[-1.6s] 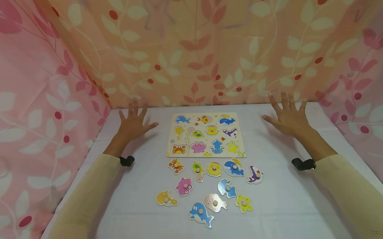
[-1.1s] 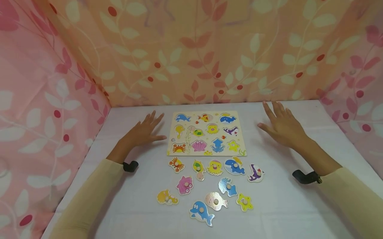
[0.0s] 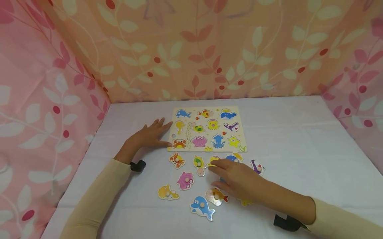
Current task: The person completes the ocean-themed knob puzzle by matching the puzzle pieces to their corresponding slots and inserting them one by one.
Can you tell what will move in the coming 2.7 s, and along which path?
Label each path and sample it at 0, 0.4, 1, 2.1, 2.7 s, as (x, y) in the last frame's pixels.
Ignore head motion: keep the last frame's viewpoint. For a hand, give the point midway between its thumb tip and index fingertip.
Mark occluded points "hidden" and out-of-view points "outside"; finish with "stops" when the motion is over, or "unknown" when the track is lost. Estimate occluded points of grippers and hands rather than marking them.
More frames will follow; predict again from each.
light blue dolphin puzzle piece: (202, 207) (202, 207) (200, 206) (201, 194) (214, 164)
right hand: (210, 179) (200, 198) (199, 212) (200, 195) (213, 165)

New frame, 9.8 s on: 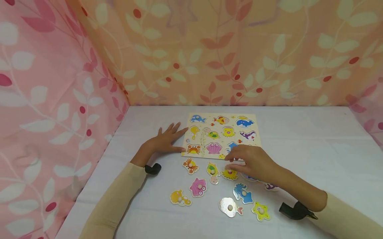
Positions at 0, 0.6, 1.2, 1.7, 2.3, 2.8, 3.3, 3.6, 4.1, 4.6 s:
red and yellow striped fish puzzle piece: (229, 207) (229, 207) (228, 207) (228, 207) (231, 188) (238, 172) (243, 166) (245, 163) (244, 145) (229, 129)
right hand: (226, 166) (225, 200) (226, 212) (226, 212) (232, 193) (240, 176) (243, 170) (243, 167) (244, 149) (230, 129)

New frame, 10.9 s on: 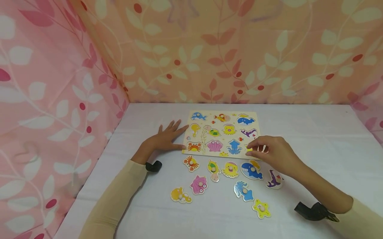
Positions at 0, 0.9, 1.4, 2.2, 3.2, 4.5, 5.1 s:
right hand: (248, 153) (250, 168) (251, 171) (252, 174) (252, 172) (252, 170) (253, 167)

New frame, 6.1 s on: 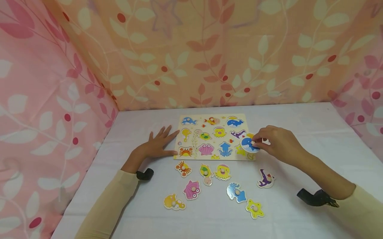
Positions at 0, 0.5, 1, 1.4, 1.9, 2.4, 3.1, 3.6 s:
dark blue spouting whale puzzle piece: (250, 144) (250, 134) (249, 128) (246, 126) (240, 125) (237, 124) (234, 124) (234, 123)
right hand: (254, 145) (253, 134) (253, 128) (249, 126) (242, 124) (238, 123) (235, 123) (235, 122)

